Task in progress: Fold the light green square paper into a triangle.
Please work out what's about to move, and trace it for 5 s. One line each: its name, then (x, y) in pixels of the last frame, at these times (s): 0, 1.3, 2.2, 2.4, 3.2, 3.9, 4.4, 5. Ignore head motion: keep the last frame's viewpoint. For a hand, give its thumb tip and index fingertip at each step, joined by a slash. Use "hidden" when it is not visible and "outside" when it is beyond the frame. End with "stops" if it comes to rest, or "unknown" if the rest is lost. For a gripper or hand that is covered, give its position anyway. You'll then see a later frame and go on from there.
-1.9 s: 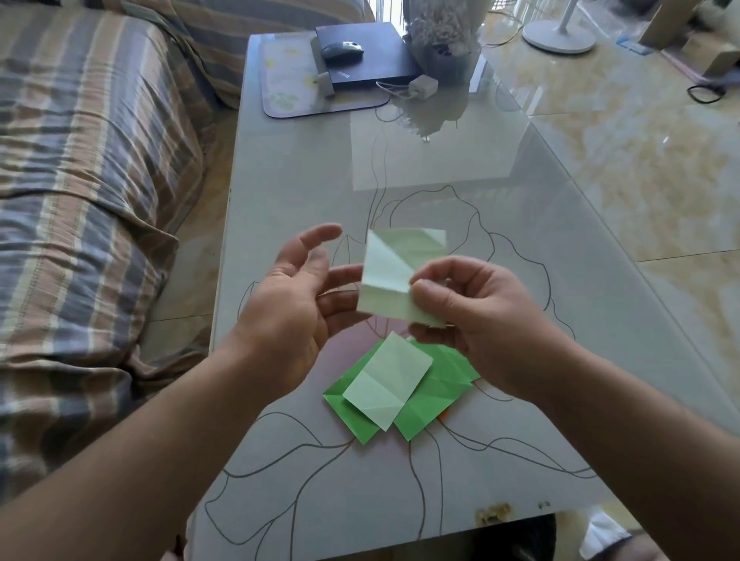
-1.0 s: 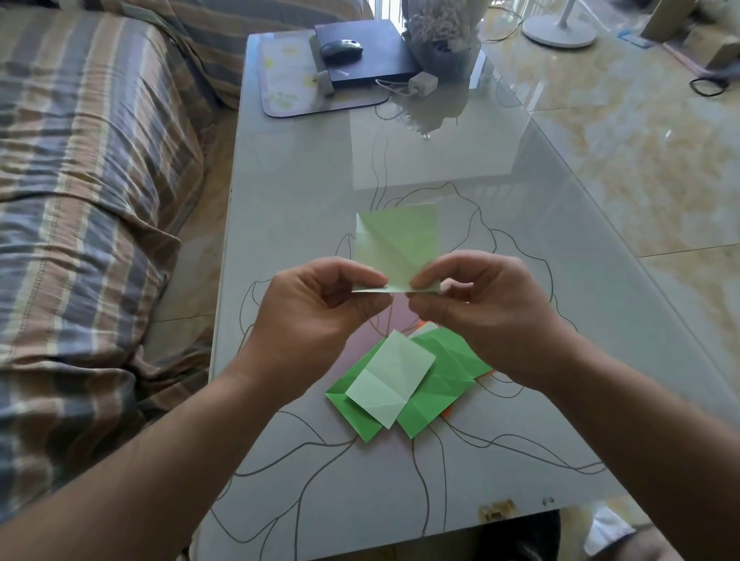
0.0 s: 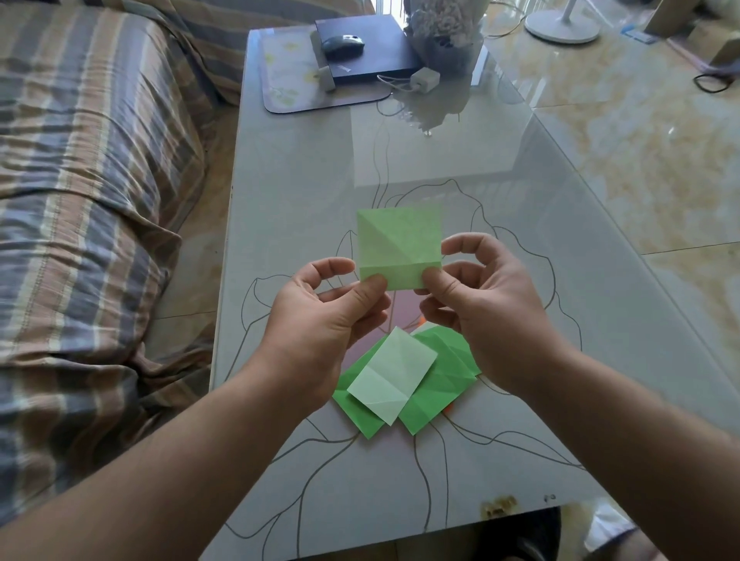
light green creased paper sheet: (399, 248) (407, 259) (402, 261) (398, 267) (395, 278) (417, 321) (448, 334) (444, 331)
left hand: (379, 282)/(354, 261) (386, 289)/(374, 282) (396, 298)/(387, 284) (394, 299)/(382, 283) (389, 283)/(370, 271) (390, 308)/(369, 290) (410, 327)/(414, 317) (384, 325)/(403, 296)
right hand: (428, 273)/(438, 256) (412, 295)/(423, 264) (401, 302)/(407, 272) (406, 296)/(413, 269) (405, 298)/(417, 276) (406, 340)/(393, 285) (430, 295)/(430, 275) (431, 287)/(436, 271)

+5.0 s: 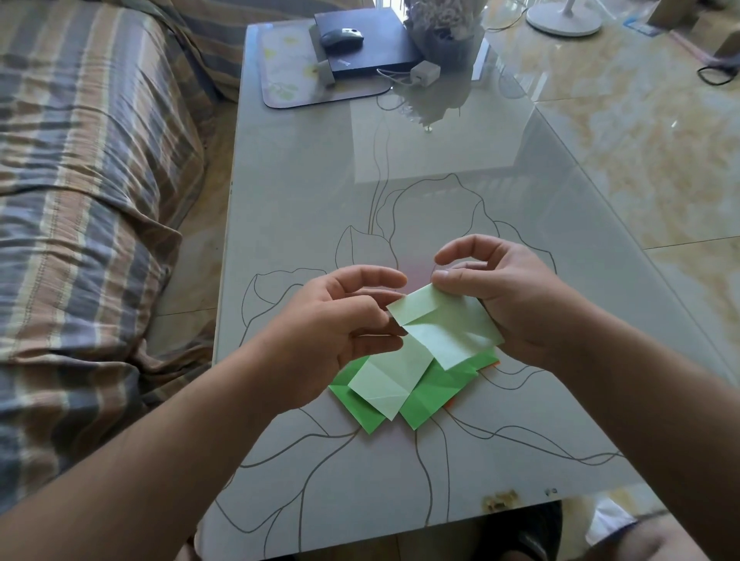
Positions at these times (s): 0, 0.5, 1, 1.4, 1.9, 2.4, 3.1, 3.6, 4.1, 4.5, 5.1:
light green creased paper sheet: (445, 325) (442, 331) (436, 329) (417, 351) (410, 353) (410, 357) (409, 365) (415, 369) (412, 369) (416, 368) (424, 379)
left hand: (385, 319)/(403, 290) (402, 332)/(413, 299) (388, 321)/(397, 308) (389, 326)/(392, 296) (394, 317)/(391, 285) (392, 320)/(384, 312) (397, 330)/(380, 313) (403, 333)/(389, 313) (377, 319)/(381, 299) (394, 322)/(385, 293) (401, 337)/(398, 293)
right hand: (432, 281)/(437, 264) (429, 281)/(434, 266) (431, 278)/(434, 268) (415, 320)/(409, 313) (408, 307)/(403, 318) (404, 312)/(400, 322) (399, 318)/(398, 334) (403, 321)/(405, 336) (408, 318)/(405, 334) (395, 315)/(403, 334) (394, 342)/(400, 354)

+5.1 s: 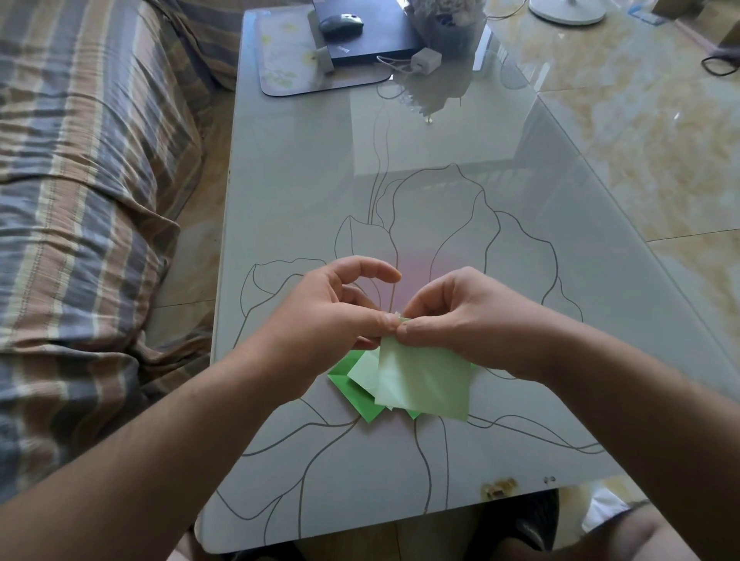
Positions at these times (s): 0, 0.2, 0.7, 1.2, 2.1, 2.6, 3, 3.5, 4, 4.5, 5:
light green creased paper sheet: (424, 368) (428, 368) (425, 362) (417, 360) (424, 371) (433, 376) (428, 381) (439, 379) (432, 363) (432, 356) (417, 351)
left hand: (401, 326)/(399, 282) (395, 324)/(399, 285) (392, 316)/(396, 284) (395, 316)/(397, 284) (395, 336)/(405, 299) (383, 325)/(405, 273) (389, 329)/(403, 278) (401, 329)/(401, 278) (390, 316)/(386, 270) (394, 309)/(383, 263) (397, 309)/(383, 258)
right hand: (394, 330)/(400, 343) (397, 332)/(405, 346) (399, 337)/(403, 345) (398, 338)/(406, 344) (402, 349)/(405, 353) (407, 353)/(404, 357) (403, 360)/(400, 361) (403, 346)/(407, 355) (407, 334)/(409, 349) (415, 332)/(417, 346) (403, 319)/(403, 322)

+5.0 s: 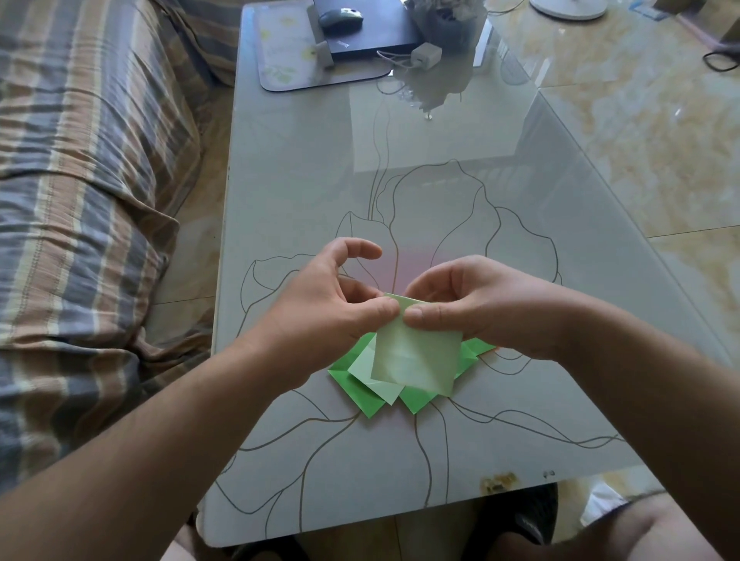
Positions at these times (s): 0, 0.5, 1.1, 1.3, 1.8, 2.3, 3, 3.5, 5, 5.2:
light green creased paper sheet: (417, 346) (417, 356) (404, 355) (404, 352) (382, 330) (390, 329) (417, 321) (418, 323) (393, 324) (392, 325)
left hand: (398, 304)/(383, 253) (400, 314)/(394, 261) (396, 300)/(385, 256) (387, 294)/(377, 254) (363, 273)/(351, 239) (369, 283)/(371, 258) (387, 293)/(399, 278) (385, 297)/(385, 284) (396, 286)/(402, 289) (400, 285)/(401, 295)
right hand: (403, 314)/(403, 318) (411, 307)/(402, 281) (407, 307)/(399, 275) (401, 302)/(402, 275) (418, 299)/(417, 274) (410, 281)/(404, 261) (405, 295)/(401, 301) (409, 263)/(398, 293) (409, 281)/(407, 249) (408, 280)/(408, 245)

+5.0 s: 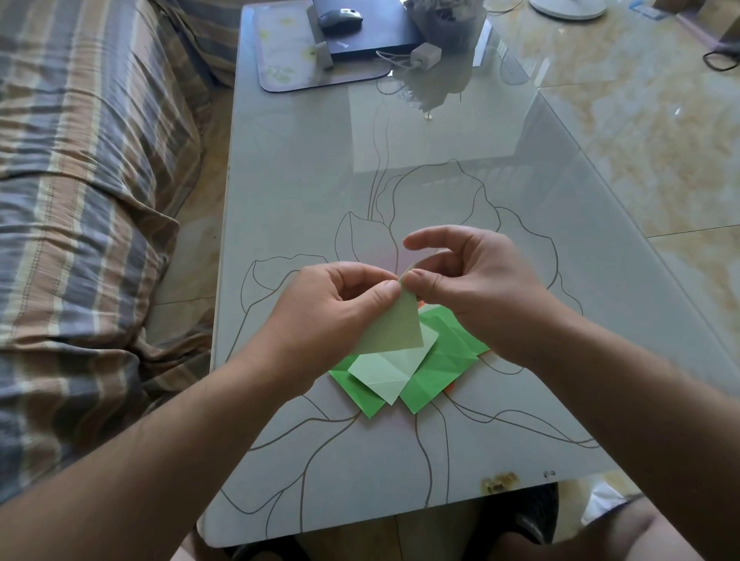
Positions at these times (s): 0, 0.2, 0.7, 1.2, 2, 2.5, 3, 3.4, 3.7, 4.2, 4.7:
light green creased paper sheet: (393, 324) (392, 325) (386, 312) (382, 311) (392, 307) (398, 288) (403, 284) (409, 279) (414, 273) (419, 266) (420, 261)
left hand: (396, 286)/(402, 288) (400, 285)/(401, 294) (387, 271)/(389, 278) (392, 267)/(391, 274) (397, 266)/(394, 273) (390, 266)/(389, 273) (386, 269)/(388, 271) (383, 267)/(383, 269) (388, 265)/(387, 273) (384, 267)/(386, 276) (380, 263)/(382, 273)
right hand: (409, 281)/(406, 248) (408, 280)/(408, 245) (399, 256)/(395, 265) (397, 259)/(397, 268) (407, 251)/(405, 258) (416, 236)/(418, 243) (423, 230)/(425, 238) (428, 227)/(431, 233) (434, 221)/(436, 228) (443, 215)/(446, 222) (448, 212)/(451, 217)

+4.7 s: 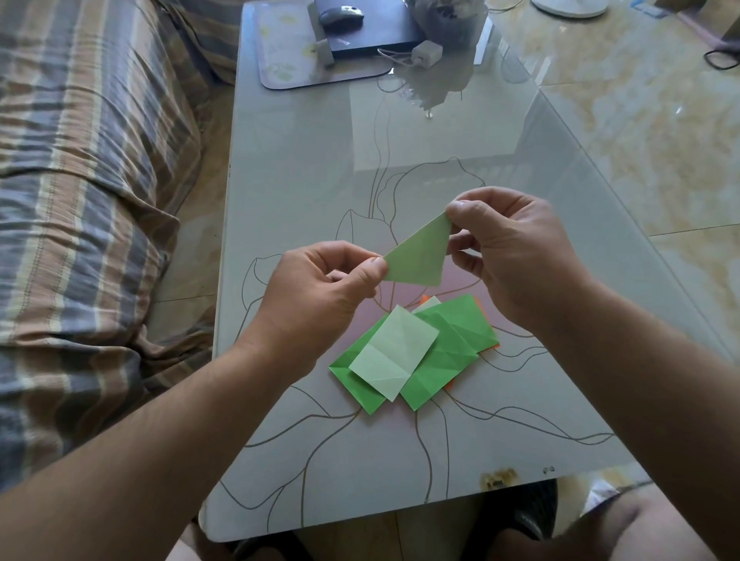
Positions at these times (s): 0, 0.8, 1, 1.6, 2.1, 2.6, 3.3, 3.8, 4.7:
light green creased paper sheet: (421, 258) (428, 255) (420, 252) (429, 253) (412, 288) (370, 257) (397, 274) (390, 258) (422, 305)
left hand: (381, 260)/(383, 270) (382, 269)/(383, 277) (370, 262)/(370, 266) (365, 267)/(368, 276) (407, 316)/(411, 268) (374, 262)/(368, 248) (377, 272)/(379, 272) (384, 281)/(378, 279) (384, 271)/(386, 275)
right hand: (449, 210)/(452, 214) (455, 207)/(461, 213) (454, 212)/(458, 218) (461, 212)/(468, 219) (432, 254)/(438, 254) (418, 240)/(414, 244) (425, 232)/(429, 236) (412, 233)/(419, 246) (391, 277)/(400, 277)

